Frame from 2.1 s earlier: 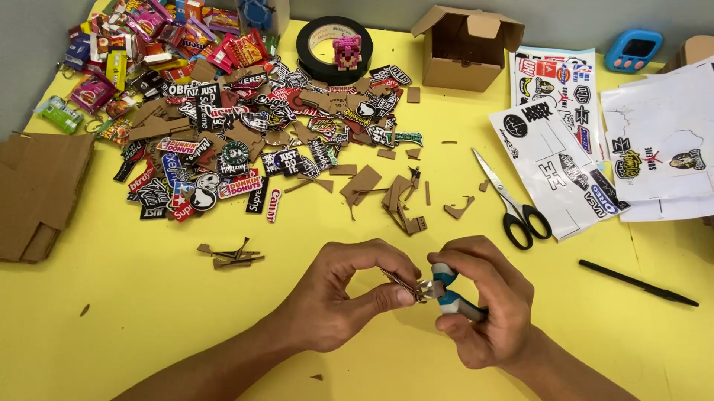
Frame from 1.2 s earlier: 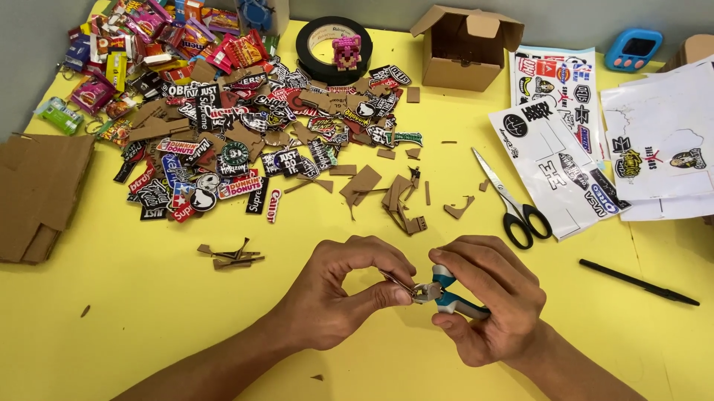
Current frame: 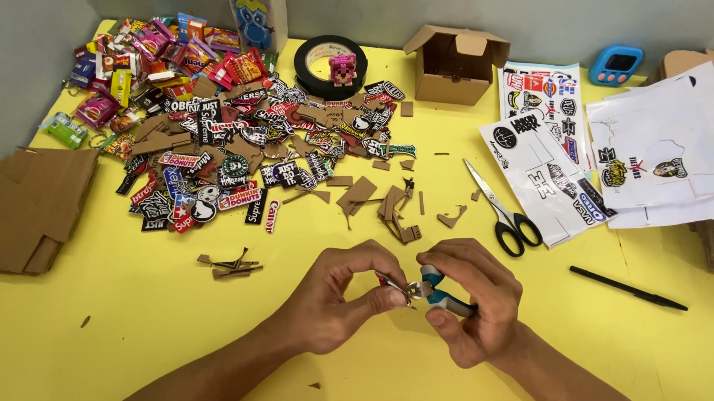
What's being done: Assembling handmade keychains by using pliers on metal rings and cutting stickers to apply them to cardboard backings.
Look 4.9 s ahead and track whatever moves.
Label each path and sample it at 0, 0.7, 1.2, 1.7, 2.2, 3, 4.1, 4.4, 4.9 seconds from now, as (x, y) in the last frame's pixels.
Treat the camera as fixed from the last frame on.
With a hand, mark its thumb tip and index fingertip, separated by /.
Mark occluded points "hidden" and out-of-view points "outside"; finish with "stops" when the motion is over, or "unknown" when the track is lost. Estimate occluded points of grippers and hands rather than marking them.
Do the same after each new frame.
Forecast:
teal and grey pliers: (440, 295) (437, 295) (438, 295) (439, 295) (457, 221) (454, 212) stops
sticker keychain with metal ring: (393, 285) (391, 287) (392, 290) (392, 289) (391, 293) (384, 250) (386, 257) (389, 255) (399, 256)
left hand: (405, 295)/(405, 291) (385, 274)/(390, 281) (380, 277)/(393, 283) (384, 276)/(395, 284) (376, 276)/(391, 288) (395, 251)/(403, 241) (393, 255)/(399, 253) stops
right hand: (435, 312)/(427, 261) (431, 317)/(430, 257) (432, 317)/(432, 262) (433, 317)/(433, 268) (443, 224)/(457, 209) (395, 260)/(406, 255) (425, 238)/(410, 232) (432, 238)/(421, 228) (439, 237)/(426, 226)

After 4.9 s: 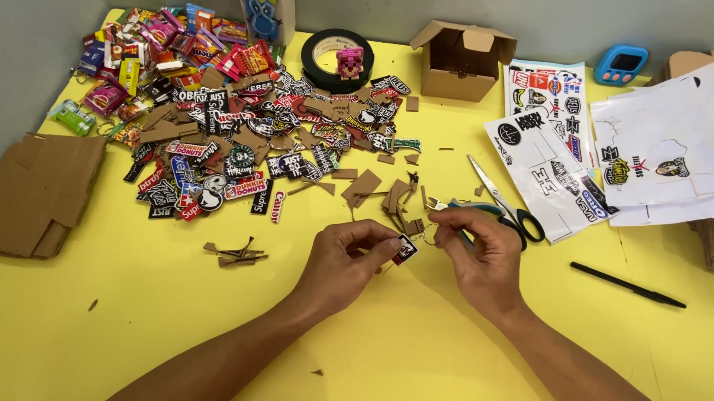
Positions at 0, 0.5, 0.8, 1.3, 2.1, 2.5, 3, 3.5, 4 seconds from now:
sticker keychain with metal ring: (403, 250) (400, 250) (403, 253) (406, 256) (400, 250) (395, 242) (398, 239) (388, 236) (356, 215)
left hand: (396, 247)/(402, 245) (392, 249)/(399, 249) (394, 254)/(398, 253) (395, 251)/(401, 253) (390, 247)/(398, 247) (388, 232)/(396, 232) (392, 234)/(393, 225) (390, 229)/(401, 227) (342, 184)/(354, 183)
right hand: (443, 231)/(431, 221) (414, 244)/(406, 240) (413, 247)/(406, 242) (419, 244)/(411, 247) (437, 231)/(433, 218) (430, 222)/(423, 211) (430, 212)/(425, 200) (397, 215)/(390, 206) (431, 216)/(422, 204)

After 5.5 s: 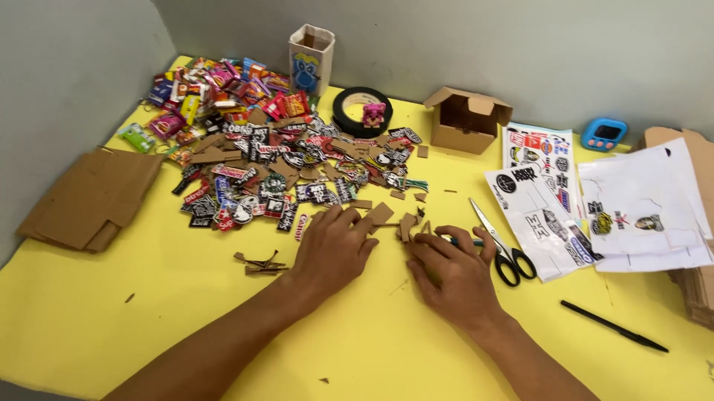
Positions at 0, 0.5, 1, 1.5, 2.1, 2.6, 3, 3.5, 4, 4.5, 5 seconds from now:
white sticker sheet with NASA and Oreo logos: (540, 221) (540, 221) (540, 221) (548, 210) (477, 173) (482, 176) (516, 181) (539, 179) (532, 175) (529, 177) (548, 181)
small cardboard rectangle: (378, 215) (378, 215) (378, 215) (378, 215) (378, 215) (378, 215) (378, 215) (378, 215) (376, 201) (396, 236) (426, 269)
left hand: (375, 241)/(368, 223) (409, 252)/(409, 239) (483, 226)/(475, 214) (496, 210)/(481, 205) (448, 172)/(457, 176) (454, 166)/(454, 158) (453, 234)/(454, 225) (366, 198)/(363, 194) (379, 218)/(368, 201) (396, 246)/(391, 231) (424, 286)/(425, 264)
right hand: (413, 260)/(409, 248) (433, 246)/(435, 239) (481, 232)/(499, 229) (486, 230)/(513, 212) (490, 237)/(488, 230) (487, 221)/(499, 207) (494, 224)/(529, 209) (512, 220)/(553, 208) (508, 223)/(546, 207) (507, 224)/(543, 209) (526, 219)/(567, 208)

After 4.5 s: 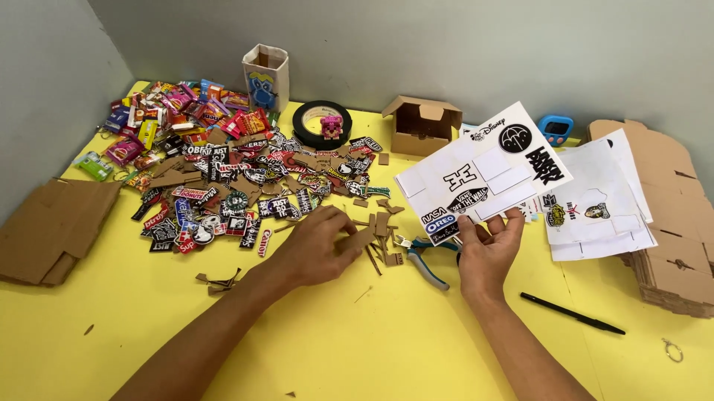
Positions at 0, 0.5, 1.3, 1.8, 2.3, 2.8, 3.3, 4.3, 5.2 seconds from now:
white sticker sheet with NASA and Oreo logos: (482, 174) (500, 176) (494, 177) (459, 182) (445, 188) (414, 218) (424, 220) (416, 220) (418, 222)
small cardboard rectangle: (357, 241) (387, 270) (412, 306) stops
left hand: (357, 250)/(352, 236) (383, 287)/(385, 266) (391, 259)/(390, 240) (394, 226)/(395, 227) (387, 226)/(391, 230) (376, 225)/(385, 227) (401, 236)/(403, 222) (398, 230)/(401, 224) (400, 237)/(403, 229)
right hand: (463, 220)/(495, 203) (480, 215)/(517, 201) (475, 216)/(512, 200) (433, 229)/(469, 205) (429, 228)/(486, 194) (419, 235)/(439, 190) (397, 240)/(419, 208) (397, 244)/(412, 221) (396, 246)/(410, 231)

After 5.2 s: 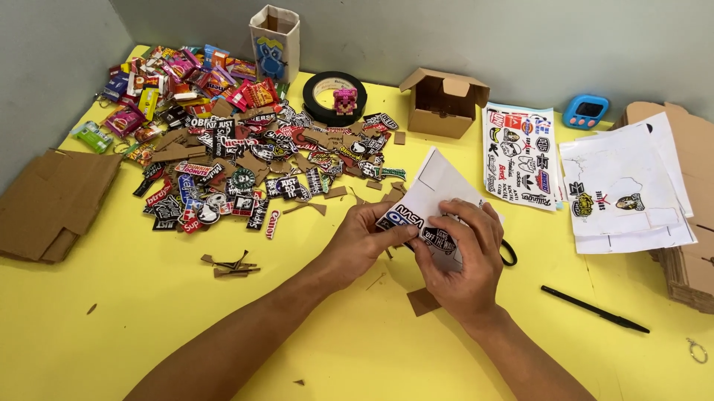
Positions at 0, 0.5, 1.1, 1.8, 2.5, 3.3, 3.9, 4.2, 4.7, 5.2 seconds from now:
white sticker sheet with NASA and Oreo logos: (440, 212) (443, 213) (452, 208) (443, 207) (417, 209) (410, 217) (397, 206) (390, 193) (381, 183) (385, 188)
left hand: (419, 228)/(423, 219) (423, 233)/(427, 219) (424, 239)/(432, 231) (426, 217)/(431, 222) (425, 228)/(428, 214) (425, 236)/(419, 210) (424, 224)/(417, 196) (421, 230)/(414, 204) (420, 239)/(414, 217) (423, 239)/(419, 218)
right hand: (414, 238)/(431, 222) (422, 238)/(429, 231) (431, 231)/(433, 232) (422, 234)/(435, 235) (439, 223)/(437, 216) (433, 230)/(436, 214) (433, 229)/(433, 223) (431, 232)/(428, 230) (432, 236)/(430, 235) (435, 235)/(433, 238)

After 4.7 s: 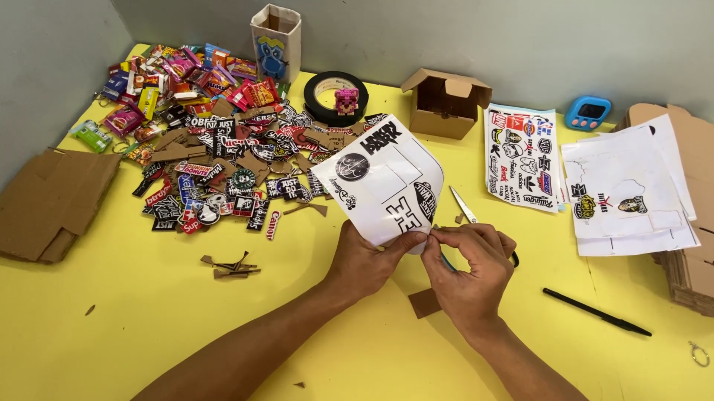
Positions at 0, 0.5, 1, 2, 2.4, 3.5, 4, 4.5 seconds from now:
white sticker sheet with NASA and Oreo logos: (382, 184) (386, 188) (396, 203) (386, 202) (374, 199) (388, 207) (404, 188) (441, 172)
left hand: (421, 239)/(415, 218) (424, 240)/(420, 218) (416, 234)/(411, 218) (404, 221)/(383, 206) (391, 214)/(373, 200) (396, 230)/(387, 214) (420, 247)/(420, 209) (409, 232)/(416, 210)

